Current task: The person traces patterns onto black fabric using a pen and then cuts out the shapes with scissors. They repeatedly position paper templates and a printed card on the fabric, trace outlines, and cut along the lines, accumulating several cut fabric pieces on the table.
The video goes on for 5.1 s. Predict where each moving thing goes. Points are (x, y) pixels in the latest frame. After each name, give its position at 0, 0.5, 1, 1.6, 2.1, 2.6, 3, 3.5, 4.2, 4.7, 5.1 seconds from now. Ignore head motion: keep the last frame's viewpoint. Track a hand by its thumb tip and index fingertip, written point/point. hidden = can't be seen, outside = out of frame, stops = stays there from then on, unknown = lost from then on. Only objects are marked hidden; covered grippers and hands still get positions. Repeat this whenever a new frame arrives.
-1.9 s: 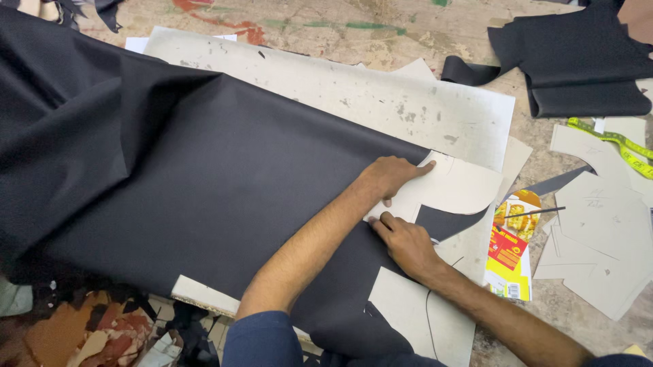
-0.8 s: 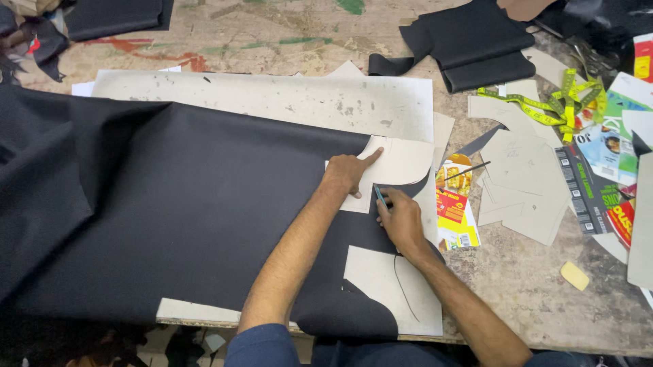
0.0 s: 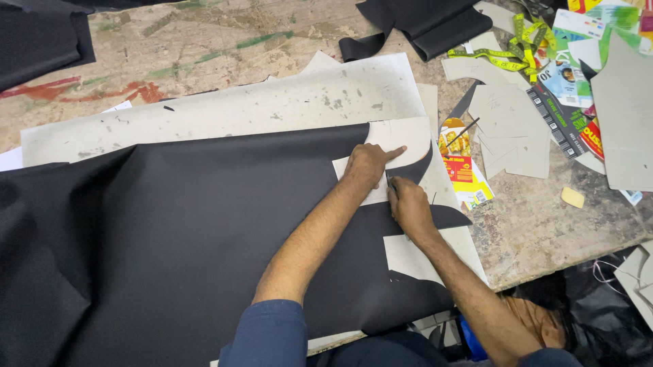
cardboard pattern template: (390, 148) (390, 148) (390, 148) (390, 148) (390, 148) (390, 148) (384, 157) (415, 82) outside (295, 155) (275, 165)
light blue craft knife: (392, 194) (405, 207) (427, 157) (443, 149) (446, 101) (429, 136) (425, 129) (483, 52) (495, 14) (358, 109) (329, 130)
black cut-out fabric shape: hidden hidden hidden hidden hidden hidden hidden (417, 112) (439, 40) outside outside
left hand: (371, 186)/(404, 147) (362, 180)/(404, 141) (361, 179)/(404, 135) (362, 183)/(404, 138) (367, 171)/(406, 135) (362, 162)/(402, 139) (315, 206)/(306, 185) (319, 204)/(307, 186) (325, 207)/(314, 189) (322, 203)/(303, 193) (310, 213)/(303, 224)
right hand: (390, 191)/(391, 182) (406, 210)/(402, 200) (411, 166)/(396, 162) (433, 165)/(417, 160) (445, 131)/(434, 134) (419, 147)/(418, 119) (416, 149)/(418, 120) (477, 59)/(474, 50) (484, 18)/(493, 7) (349, 122)/(345, 109) (307, 135)/(307, 121)

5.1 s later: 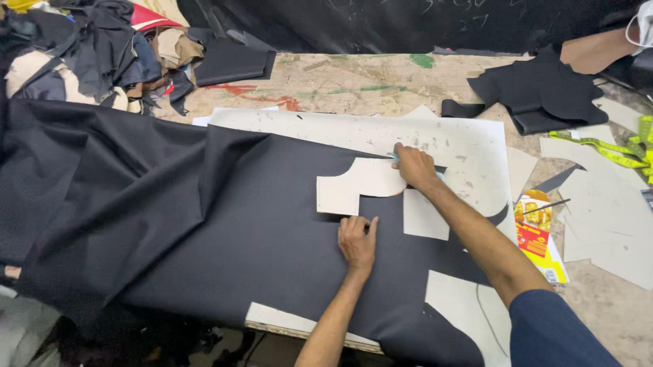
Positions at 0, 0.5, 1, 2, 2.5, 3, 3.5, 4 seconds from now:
cardboard pattern template: (361, 181) (367, 180) (369, 173) (372, 171) (373, 168) (369, 170) (382, 168) (382, 168)
light blue craft knife: (413, 165) (412, 194) (411, 184) (435, 176) (439, 174) (437, 172) (430, 168) (432, 171)
left hand: (376, 221)/(368, 228) (348, 224)/(341, 184) (336, 207)/(343, 174) (341, 208)/(345, 176) (342, 207)/(346, 176) (339, 210)/(344, 178) (360, 197)/(370, 171) (372, 188)/(367, 168)
right hand: (394, 165)/(397, 154) (390, 184)/(402, 169) (398, 179)/(405, 164) (415, 174)/(416, 160) (415, 172)/(408, 154) (409, 178)/(404, 157) (407, 178)/(390, 152) (408, 178)/(394, 153)

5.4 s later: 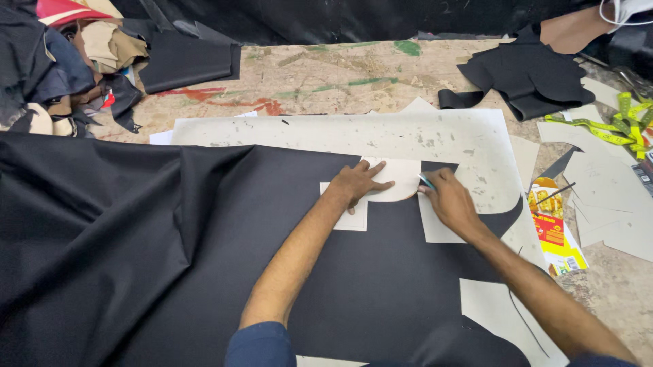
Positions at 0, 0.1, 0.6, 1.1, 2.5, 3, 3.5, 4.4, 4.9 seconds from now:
light blue craft knife: (430, 185) (421, 209) (409, 206) (412, 205) (436, 148) (422, 116) (398, 138) (354, 179) (377, 147)
small curled black fabric scrap: (440, 168) (440, 168) (440, 168) (440, 168) (440, 168) (440, 168) (489, 156) (478, 143) (478, 143)
left hand: (347, 211)/(394, 184) (346, 212)/(397, 182) (344, 214)/(400, 182) (350, 215)/(403, 182) (369, 195)/(405, 181) (369, 197)/(405, 182) (374, 202)/(405, 186) (363, 233)/(359, 201) (360, 223)/(366, 186)
right hand: (419, 192)/(418, 179) (408, 206)/(402, 192) (389, 207)/(384, 200) (389, 207)/(378, 200) (432, 181)/(425, 179) (425, 143)/(418, 140) (519, 148)/(517, 144) (342, 187)/(330, 182) (376, 166)/(368, 166)

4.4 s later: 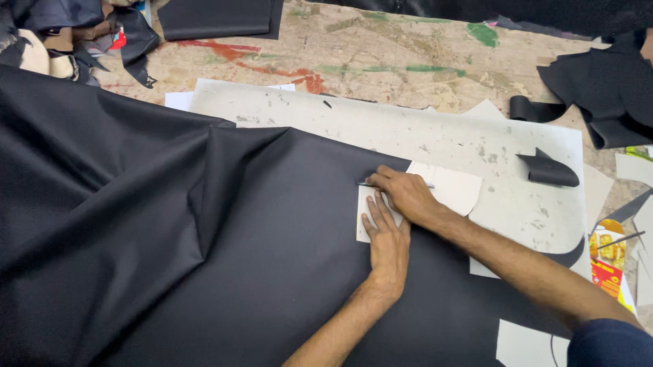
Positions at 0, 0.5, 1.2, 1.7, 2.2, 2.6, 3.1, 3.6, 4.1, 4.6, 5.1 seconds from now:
light blue craft knife: (398, 185) (429, 152) (385, 233) (365, 224) (367, 268) (409, 259) (449, 264) (421, 267) (414, 255) (405, 291) (429, 290)
left hand: (394, 245)/(398, 210) (395, 235)/(411, 197) (387, 190)/(392, 189) (414, 188)/(387, 190) (412, 194)/(390, 190) (384, 208)/(413, 199) (384, 211)/(413, 195) (392, 237)/(406, 188) (391, 239)/(408, 188) (393, 237)/(410, 187) (403, 213)/(404, 182)
right hand: (382, 190)/(371, 182) (423, 173)/(413, 171) (381, 238)/(383, 224) (357, 205)/(361, 194) (367, 268)/(362, 251) (398, 266)/(379, 251) (440, 268)/(420, 251) (415, 244)/(419, 232) (409, 231)/(414, 223) (400, 265)/(403, 254) (422, 266)/(419, 259)

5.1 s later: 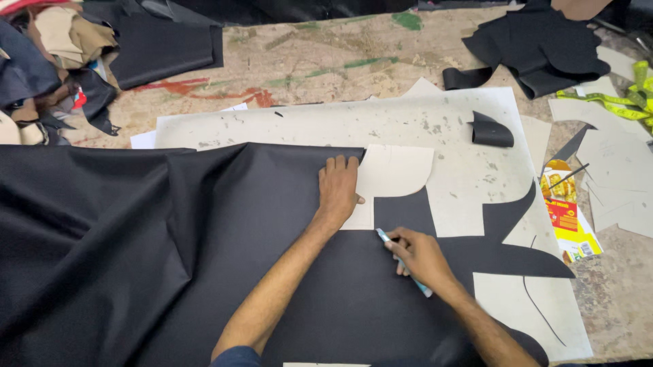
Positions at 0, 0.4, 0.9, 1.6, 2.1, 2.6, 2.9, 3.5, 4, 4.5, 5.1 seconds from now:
cardboard pattern template: (380, 179) (287, 124) (275, 149) (293, 150) (298, 154) (282, 138) (299, 136) (598, 366) outside stops
light blue craft knife: (404, 263) (443, 163) (445, 97) outside (253, 45) (537, 269) outside outside outside (636, 263) outside
large black fabric sheet: (240, 260) (240, 260) (240, 260) (240, 260) (240, 260) (240, 260) (240, 260) (240, 260) (240, 260) (240, 260) (290, 280)
black cut-out fabric shape: hidden (382, 187) (407, 140) outside (202, 49) stops
left hand: (365, 197)/(356, 168) (288, 149)/(274, 140) (282, 168)/(268, 165) (291, 169)/(277, 167) (291, 172)/(278, 170) (289, 159)/(272, 160) (311, 152)/(300, 151) outside outside outside (273, 231)/(250, 204)
right hand: (392, 242)/(390, 236) (431, 163)/(438, 157) (444, 102)/(447, 94) outside (236, 53)/(245, 33) (519, 270)/(520, 261) outside/(597, 365) outside outside outside (471, 253)/(471, 228)

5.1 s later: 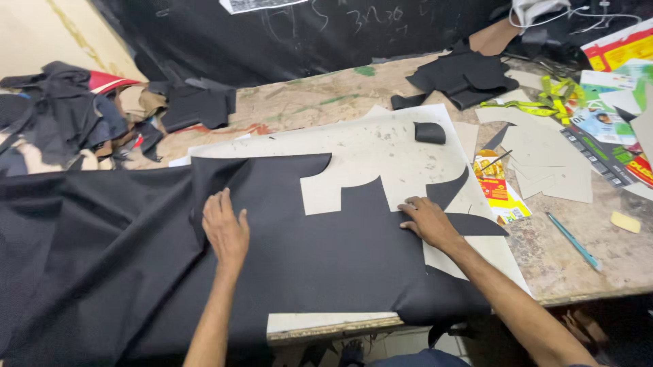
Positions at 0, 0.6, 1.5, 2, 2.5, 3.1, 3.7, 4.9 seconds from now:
large black fabric sheet: (255, 245) (267, 231) (226, 209) (237, 206) (238, 193) (241, 207) (230, 233) (232, 237)
left hand: (244, 212)/(225, 189) (229, 166)/(212, 160) (175, 136)/(160, 141) (218, 147)/(211, 125) (379, 218)/(365, 184) (393, 220)/(391, 199) (394, 245)/(401, 222) (438, 268)/(457, 252)
right hand: (401, 225)/(399, 206) (391, 222)/(397, 211) (382, 164)/(379, 162) (374, 172)/(374, 163) (429, 212)/(434, 200) (449, 253)/(463, 252) (434, 241)/(438, 232) (487, 208)/(510, 202)

